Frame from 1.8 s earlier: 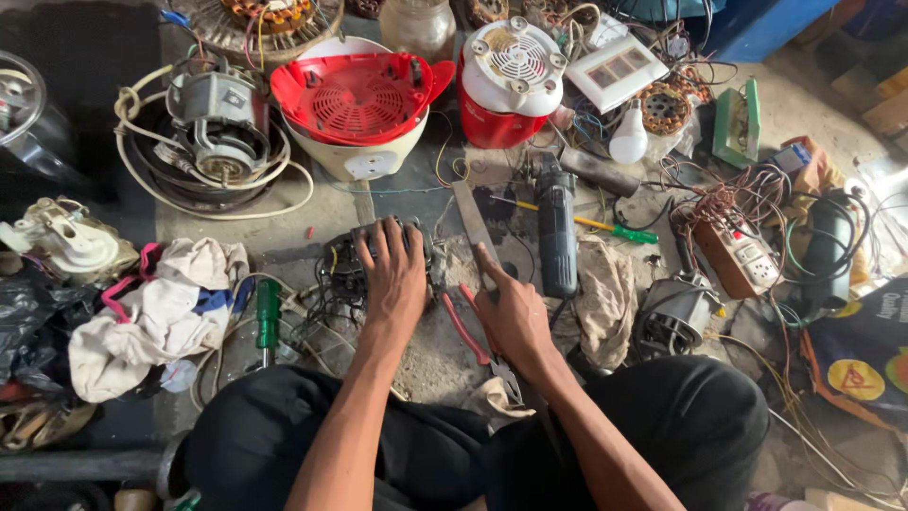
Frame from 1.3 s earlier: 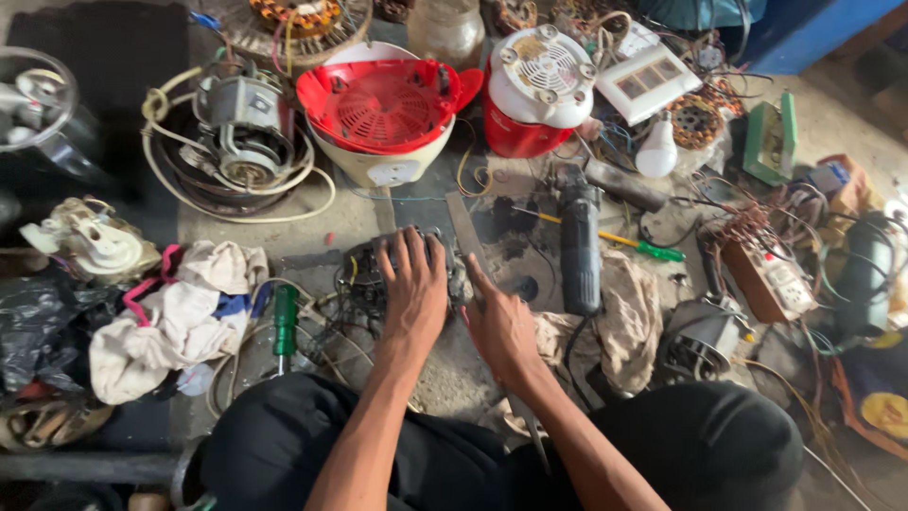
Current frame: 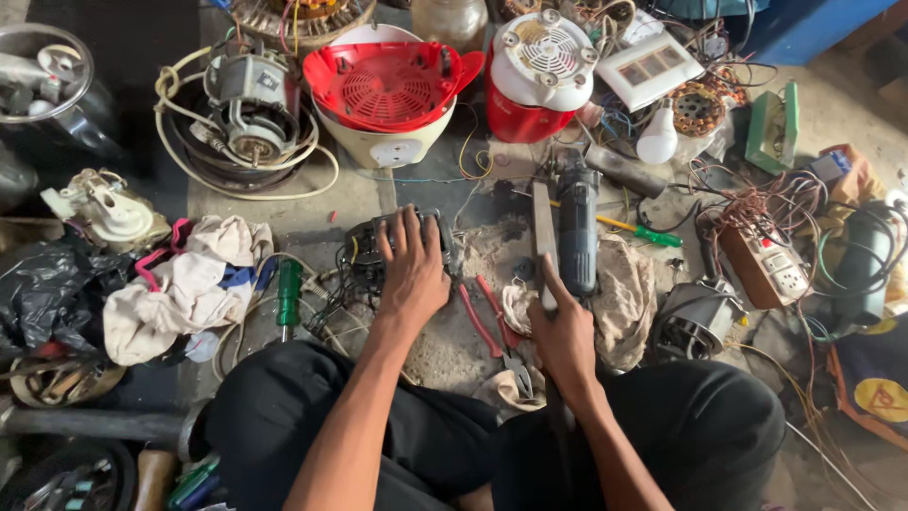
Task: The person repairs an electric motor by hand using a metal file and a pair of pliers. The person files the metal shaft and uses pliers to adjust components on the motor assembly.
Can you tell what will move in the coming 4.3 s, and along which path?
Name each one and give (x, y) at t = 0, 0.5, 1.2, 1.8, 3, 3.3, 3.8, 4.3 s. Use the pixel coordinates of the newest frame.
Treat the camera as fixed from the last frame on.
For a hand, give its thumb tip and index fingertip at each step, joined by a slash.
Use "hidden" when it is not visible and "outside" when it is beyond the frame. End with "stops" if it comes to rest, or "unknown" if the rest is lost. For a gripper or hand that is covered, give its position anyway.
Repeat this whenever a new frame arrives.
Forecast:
flat metal file: (549, 291) (537, 310) (483, 280) (478, 277) (480, 277) (472, 255) stops
left hand: (438, 268)/(427, 219) (441, 271)/(430, 221) (432, 254)/(426, 216) (430, 245)/(422, 212) (432, 257)/(426, 218) stops
right hand: (533, 306)/(549, 256) (521, 315)/(536, 272) (473, 300)/(475, 248) (460, 300)/(472, 255) (460, 292)/(476, 252) (451, 272)/(462, 219) (453, 274)/(462, 223) (465, 269)/(463, 217)

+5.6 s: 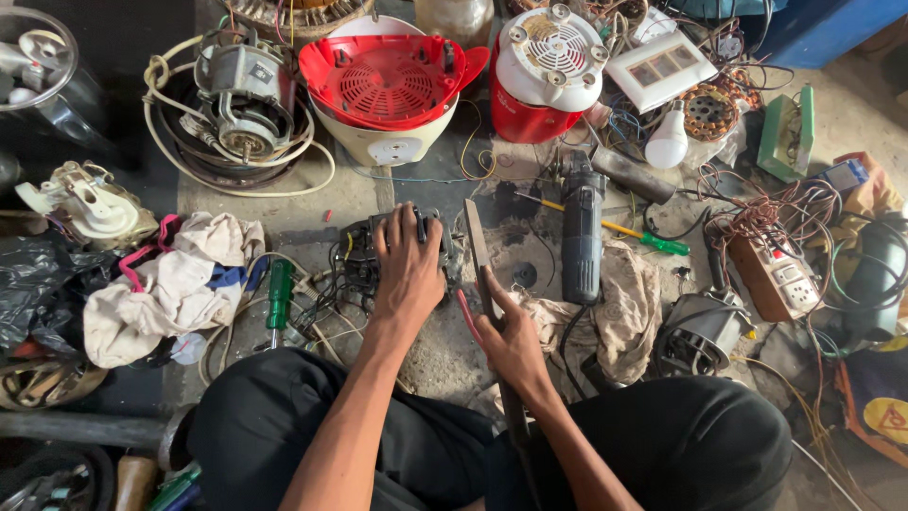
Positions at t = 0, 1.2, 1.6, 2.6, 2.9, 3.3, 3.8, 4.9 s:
flat metal file: (490, 312) (511, 278) (495, 311) (503, 305) (491, 306) (481, 281) (492, 294) (482, 277)
right hand: (482, 319)/(492, 266) (492, 274)/(506, 229) (482, 319)/(491, 264) (486, 300)/(502, 251) (478, 309)/(488, 258) (466, 277)/(473, 228) (481, 307)/(485, 251) (468, 287)/(472, 232)

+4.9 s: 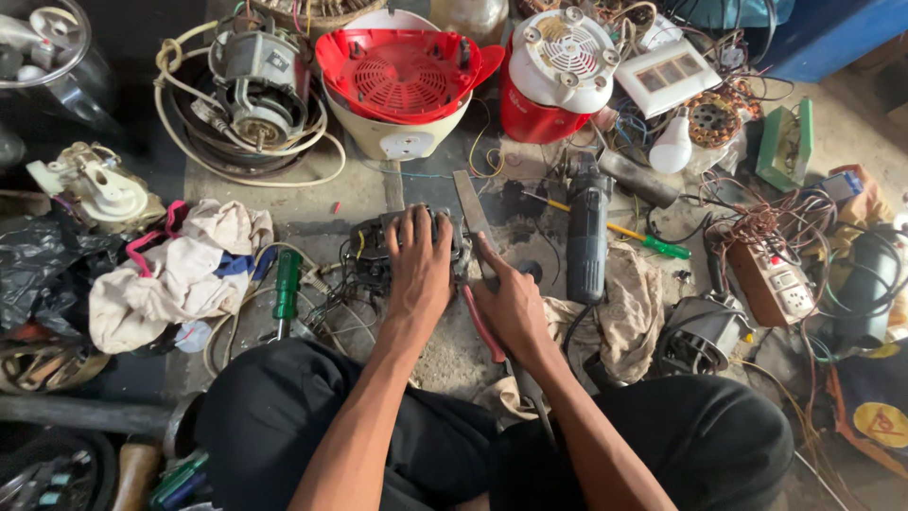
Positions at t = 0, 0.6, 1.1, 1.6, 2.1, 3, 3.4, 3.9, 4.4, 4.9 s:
flat metal file: (491, 277) (489, 268) (493, 282) (489, 279) (496, 289) (519, 272) (528, 292) (511, 293) (527, 307) (514, 294)
left hand: (441, 256)/(441, 213) (443, 269)/(443, 219) (439, 262)/(442, 216) (442, 265)/(443, 216) (447, 266)/(444, 218) (440, 260)/(441, 214) (448, 268)/(445, 218) (439, 266)/(441, 218) (449, 278)/(442, 221) (449, 274)/(447, 218)
right hand: (477, 286)/(483, 231) (474, 275)/(478, 218) (479, 293)/(488, 238) (473, 285)/(480, 232) (473, 293)/(486, 243) (503, 284)/(517, 229) (513, 300)/(525, 252) (491, 285)/(508, 241) (512, 297)/(529, 253) (498, 294)/(513, 248)

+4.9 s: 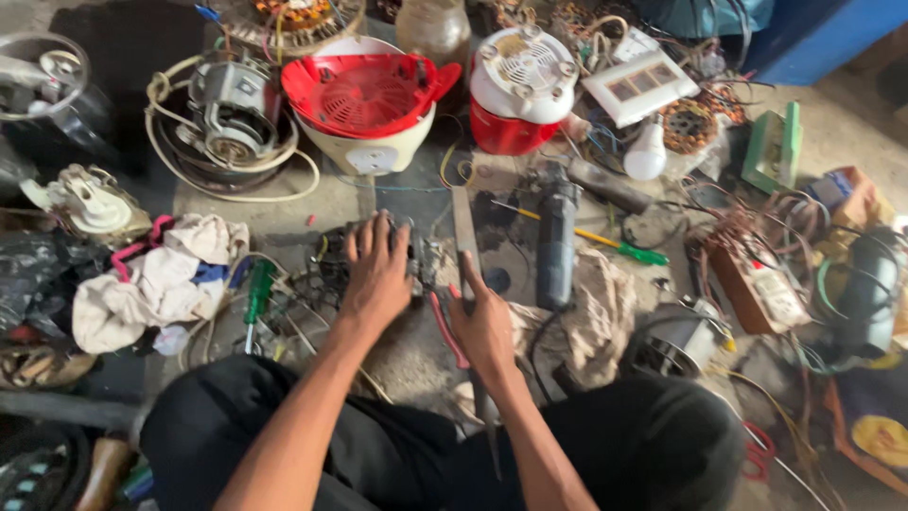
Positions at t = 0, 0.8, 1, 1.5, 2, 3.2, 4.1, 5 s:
flat metal file: (470, 295) (404, 245) (403, 246) (407, 252) (439, 257) (410, 248) (414, 258) (408, 256)
dark motor assembly with black wires: (372, 258) (353, 244) stops
left hand: (413, 279)/(405, 224) (397, 258)/(397, 219) stops
right hand: (453, 296)/(467, 251) (423, 279)/(433, 238) (426, 273)/(434, 234) (426, 281)/(435, 240) (458, 270)/(473, 243) (437, 261)/(442, 240) (438, 278)/(444, 256) (433, 257)/(440, 237)

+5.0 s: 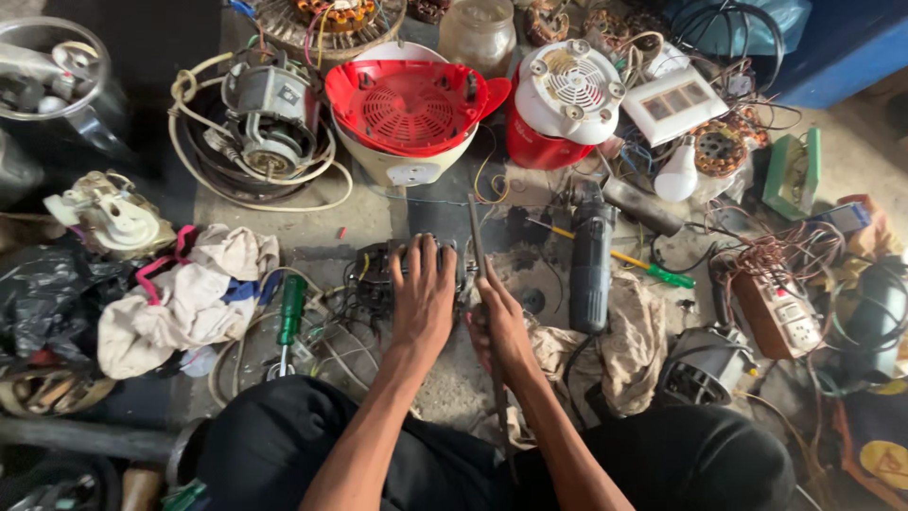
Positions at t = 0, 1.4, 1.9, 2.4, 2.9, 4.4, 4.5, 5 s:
flat metal file: (487, 305) (523, 374) stops
dark motor assembly with black wires: (409, 278) (424, 290) (424, 290) (424, 290) (427, 274) (421, 272) stops
silver electric motor: (272, 111) (246, 98) (406, 96) (586, 247) (542, 258) stops
left hand: (446, 286)/(447, 250) (282, 77)/(214, 65) (433, 166)/outside (566, 286)/(602, 206) (425, 310)/(444, 228) stops
right hand: (483, 288)/(485, 264) (523, 326)/(530, 311) (604, 293)/(545, 235) (603, 258)/(577, 246) (580, 260)/(551, 253) (570, 256)/(542, 249) stops

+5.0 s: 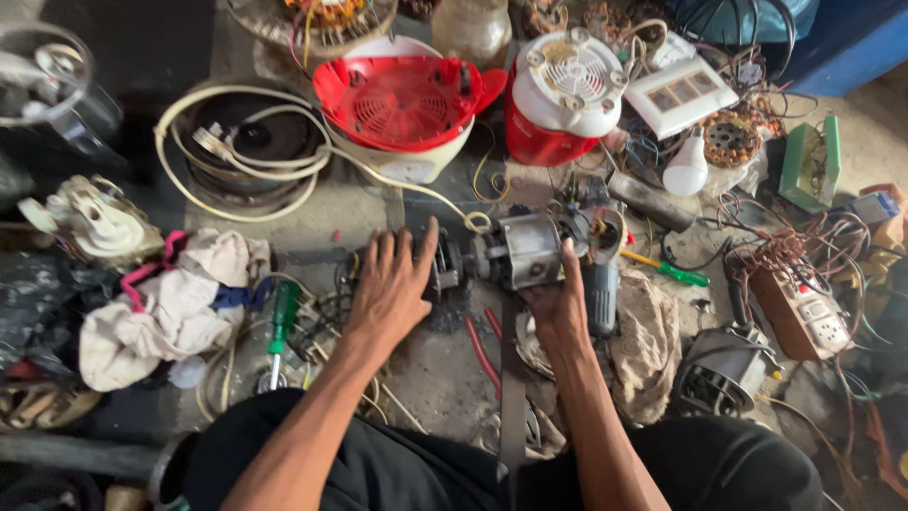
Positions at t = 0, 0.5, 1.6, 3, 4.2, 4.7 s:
flat metal file: (512, 380) (512, 380) (512, 380) (512, 380) (550, 294) (523, 332)
dark motor assembly with black wires: (406, 273) (396, 284) (359, 279) (423, 277) (420, 260) (423, 258)
silver electric motor: (535, 248) (534, 142) (251, 61) (261, 69) stops
left hand: (422, 305)/(429, 219) (441, 308)/(440, 232) (452, 269)/(438, 232) (453, 305)/(447, 246) (453, 294)/(442, 234) (454, 294)/(440, 233)
right hand: (571, 247)/(543, 243) (606, 137)/(555, 119) (193, 72)/(203, 41) (541, 348)/(555, 341) (541, 316)/(545, 292) (510, 330)/(510, 298)

